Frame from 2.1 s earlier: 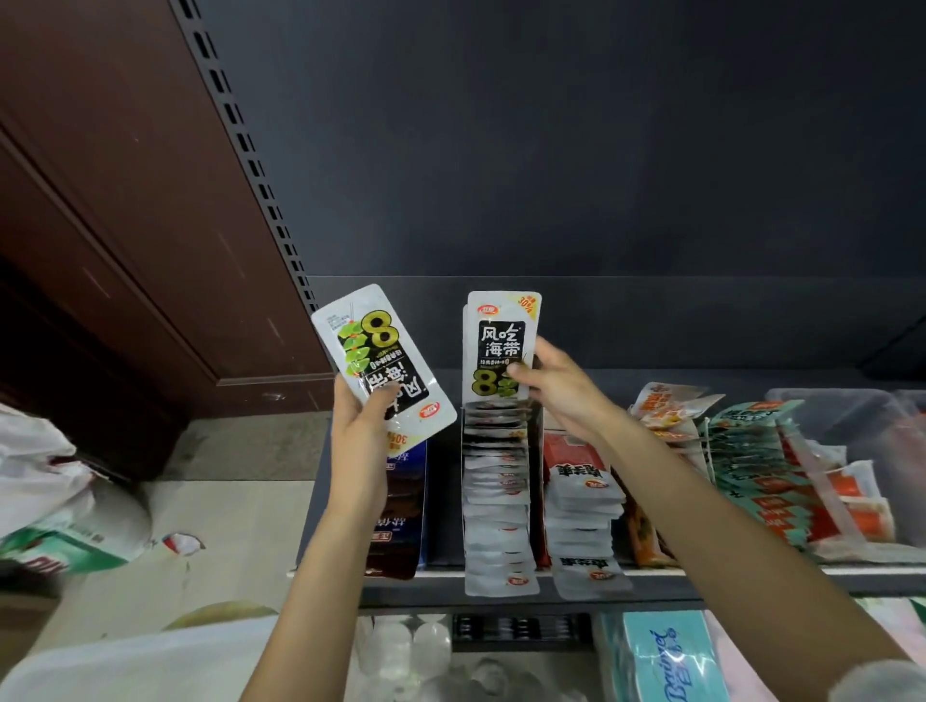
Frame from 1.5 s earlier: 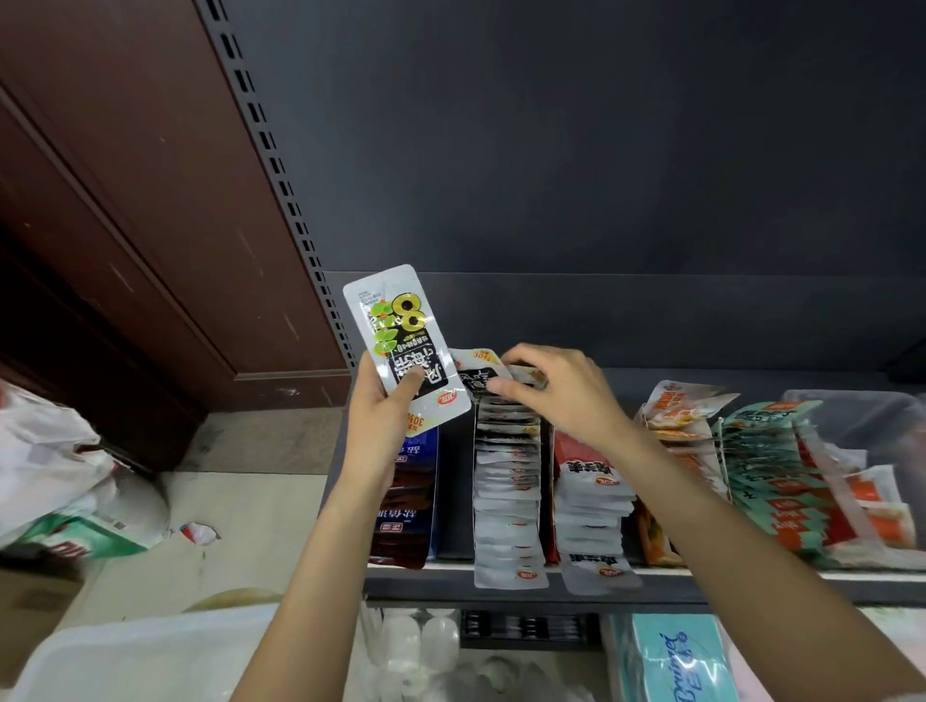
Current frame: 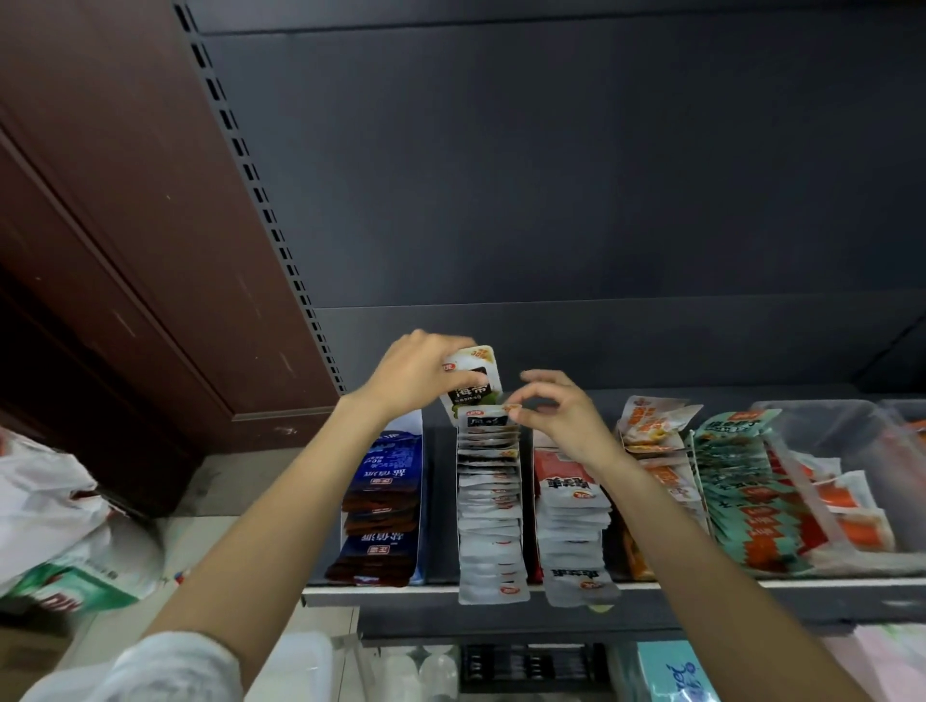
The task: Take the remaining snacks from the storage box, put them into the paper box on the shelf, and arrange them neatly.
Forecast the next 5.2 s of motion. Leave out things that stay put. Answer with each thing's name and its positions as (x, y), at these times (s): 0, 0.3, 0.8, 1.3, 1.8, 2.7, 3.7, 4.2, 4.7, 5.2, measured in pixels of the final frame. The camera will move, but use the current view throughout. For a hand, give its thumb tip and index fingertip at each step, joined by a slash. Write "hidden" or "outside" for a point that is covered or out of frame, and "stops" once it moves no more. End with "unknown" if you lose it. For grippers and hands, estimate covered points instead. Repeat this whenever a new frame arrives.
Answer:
white kelp snack packet: (472, 381) (500, 373) (506, 384) (491, 399) (489, 422) hidden hidden hidden hidden hidden
left hand: (485, 375)/(478, 359) (519, 368)/(513, 352) (477, 390)/(457, 358) (483, 448)/(473, 439) (476, 441)/(465, 422) (737, 536)/(739, 500) (755, 502)/(742, 480) (737, 500)/(735, 459) (736, 462)/(742, 450) (794, 565)/(753, 498)
right hand: (507, 411)/(506, 403) (507, 402)/(514, 384) (506, 406)/(503, 382) (502, 405)/(490, 391) (493, 417)/(488, 414) outside/(910, 561) (745, 471)/(723, 411) (735, 436)/(713, 400) (755, 437)/(729, 431) (759, 458)/(726, 425)

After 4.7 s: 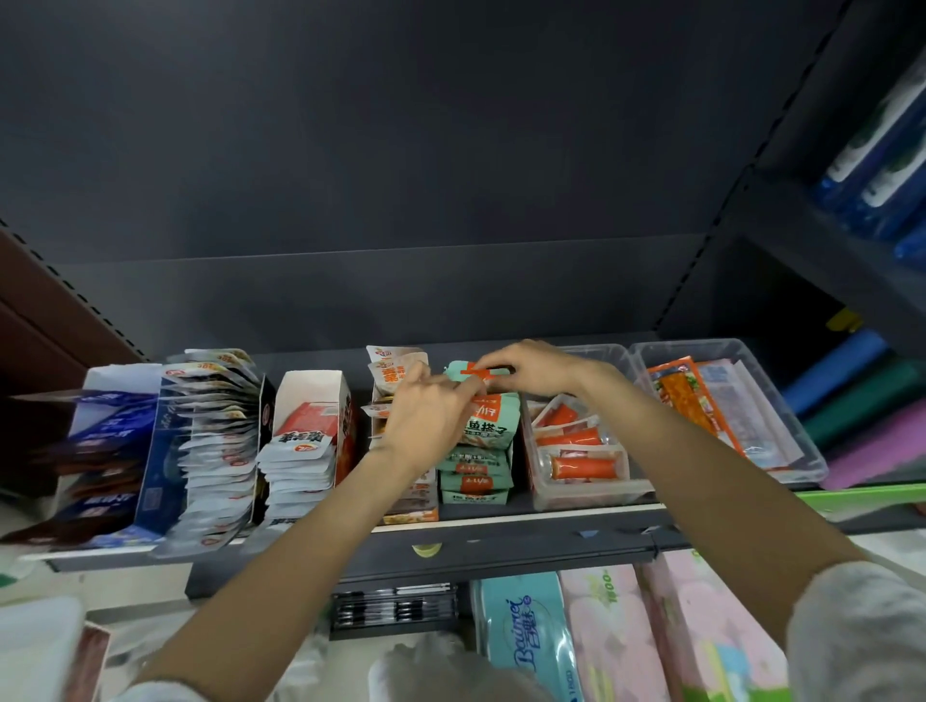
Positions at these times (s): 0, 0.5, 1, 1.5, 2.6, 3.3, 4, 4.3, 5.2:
stack of green and orange snack packets: (483, 431) (478, 433) (477, 438) (477, 434) (475, 427) (476, 413) (473, 407) (476, 411) (480, 419)
left hand: (464, 408)/(468, 396) (486, 500)/(471, 440) (462, 445)/(464, 421) (463, 502)/(462, 462) (468, 461)/(442, 386) (478, 439)/(466, 395) (462, 429)/(462, 396) (455, 442)/(440, 391) (487, 441)/(455, 364)
right hand: (480, 382)/(470, 378) (489, 402)/(469, 372) (478, 426)/(466, 378) (482, 429)/(465, 377) (494, 433)/(505, 373) (483, 427)/(509, 378) (477, 443)/(513, 383) (477, 455)/(518, 399) (499, 375)/(482, 354)

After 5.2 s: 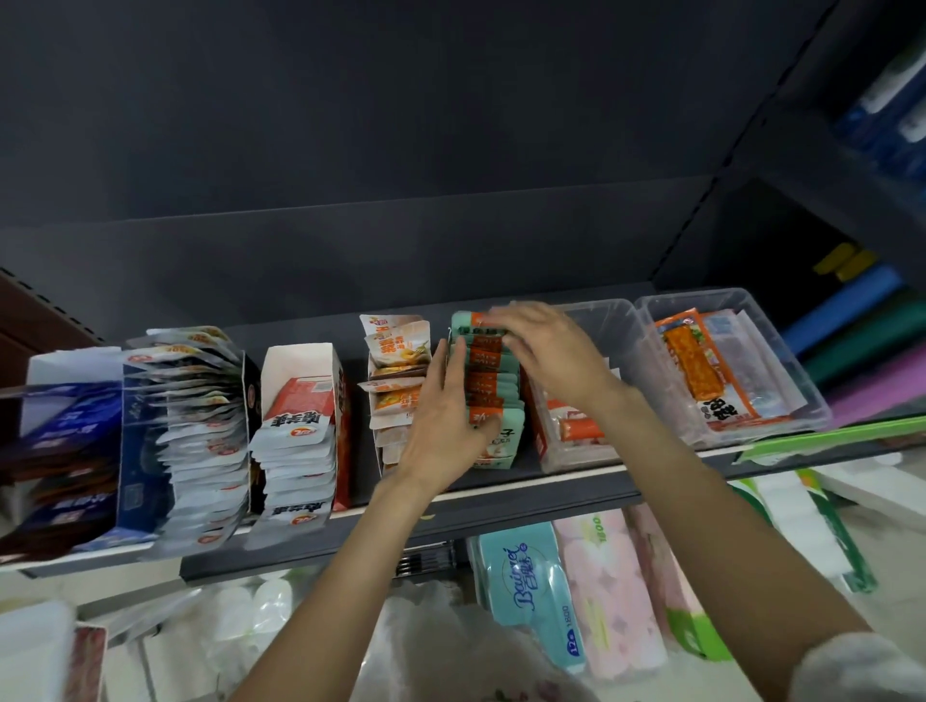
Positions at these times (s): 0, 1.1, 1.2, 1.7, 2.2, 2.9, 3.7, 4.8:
stack of green and orange snack packets: (489, 388) (492, 387) (493, 387) (489, 375) (482, 370) (485, 374) (483, 371) (498, 392)
left hand: (499, 411)/(461, 331) (512, 405)/(454, 335) (516, 406)/(452, 336) (496, 383)/(456, 331) (485, 362)/(443, 326) (507, 424)/(499, 376) (501, 370)/(455, 326) (514, 399)/(457, 343)
right hand: (507, 340)/(487, 318) (485, 322)/(487, 324) (481, 325)/(483, 318) (505, 366)/(511, 317) (489, 350)/(502, 308) (510, 406)/(519, 351) (495, 362)/(496, 306) (494, 324)/(491, 338)

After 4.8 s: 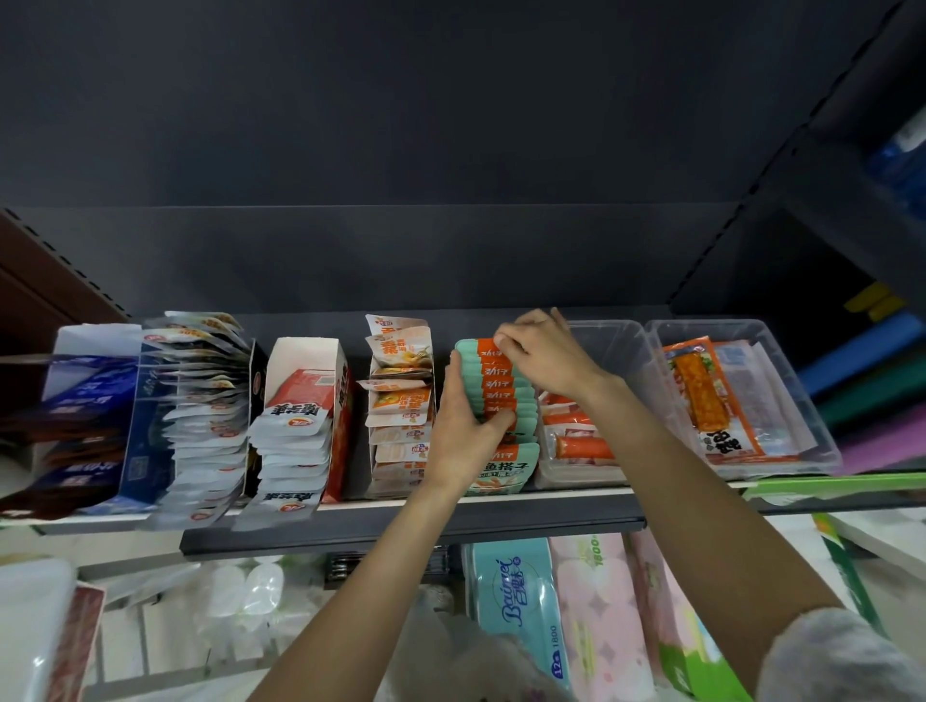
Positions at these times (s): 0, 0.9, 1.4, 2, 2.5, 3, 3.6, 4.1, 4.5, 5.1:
stack of green and orange snack packets: (499, 402) (499, 411) (502, 424) (466, 436) stops
left hand: (510, 412)/(459, 350) (492, 405)/(455, 371) (495, 420)/(495, 384) (366, 406)/(352, 378) (385, 421)/(377, 411) (389, 372)/(375, 354) (370, 444)/(382, 422) (385, 430)/(382, 406) (389, 422)/(395, 417) (396, 431)/(397, 420)
right hand: (499, 335)/(495, 348) (516, 413)/(515, 364) (517, 406)/(526, 352) (395, 401)/(386, 298) (411, 343)/(406, 325) (407, 366)/(399, 340) (409, 369)/(398, 347) (406, 376)/(396, 340) stops

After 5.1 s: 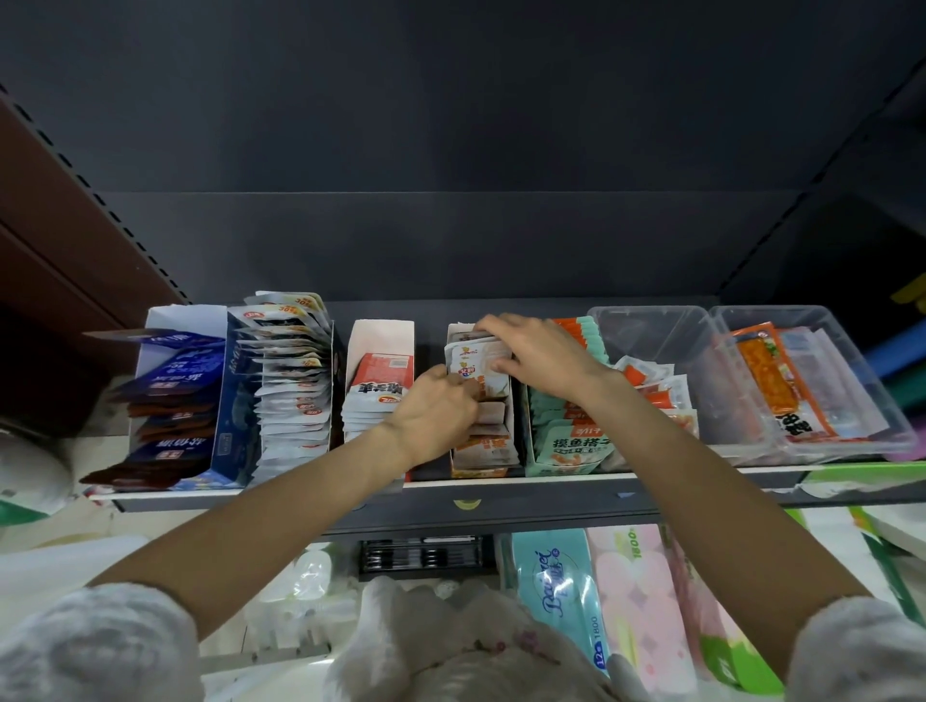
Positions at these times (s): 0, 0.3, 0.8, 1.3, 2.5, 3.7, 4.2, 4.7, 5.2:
stack of white and orange snack packets: (482, 398) (479, 400) (479, 406) (483, 400) (475, 382) (481, 376) (484, 380) (490, 383) (491, 375)
left hand: (472, 411)/(469, 401) (454, 412)/(454, 410) (494, 492)/(492, 435) (468, 407)/(470, 344) (459, 391)/(439, 357) (484, 380)/(451, 324) (486, 374)/(453, 324) (488, 381)/(460, 325) (485, 369)/(449, 308)
right hand: (489, 358)/(473, 324) (480, 371)/(470, 322) (481, 385)/(464, 338) (498, 365)/(475, 324) (482, 399)/(503, 350) (491, 361)/(514, 293) (498, 296)/(478, 294) (498, 318)/(479, 321) (496, 308)/(486, 297)

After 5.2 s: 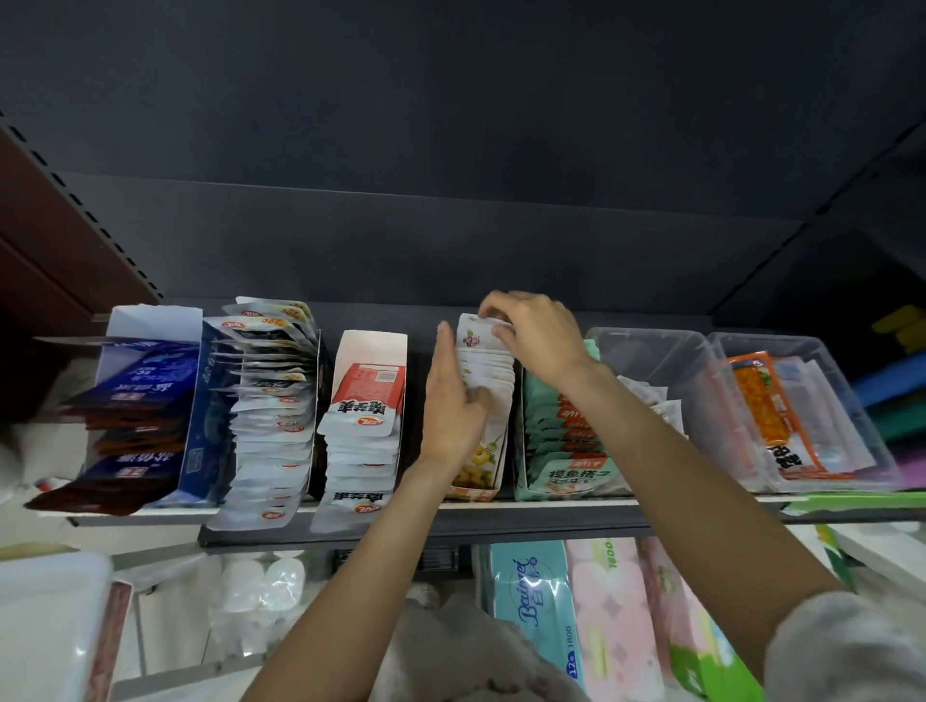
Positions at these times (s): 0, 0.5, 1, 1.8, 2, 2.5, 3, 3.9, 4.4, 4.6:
stack of white and orange snack packets: (488, 397) (482, 395) (480, 394) (479, 392) (477, 393) (481, 389) (482, 420) stops
stack of red and white snack packets: (359, 444) (359, 444) (359, 444) (359, 444) (359, 444) (359, 444) (359, 444) (365, 431) stops
left hand: (481, 390)/(446, 324) (474, 354)/(445, 316) (461, 343)/(445, 311) (465, 399)/(452, 364) (456, 408)/(441, 368) (472, 443)/(463, 380) (426, 500)/(442, 457) (345, 466)/(342, 423) (334, 423)/(347, 417) (335, 363)/(351, 347)
right hand: (496, 326)/(485, 313) (494, 364)/(519, 314) (470, 362)/(516, 312) (465, 422)/(506, 365) (468, 424)/(509, 366) (477, 469)/(508, 408) (480, 514)/(476, 454) (374, 345)/(364, 326) (372, 349)/(366, 328) (378, 379)/(366, 314)

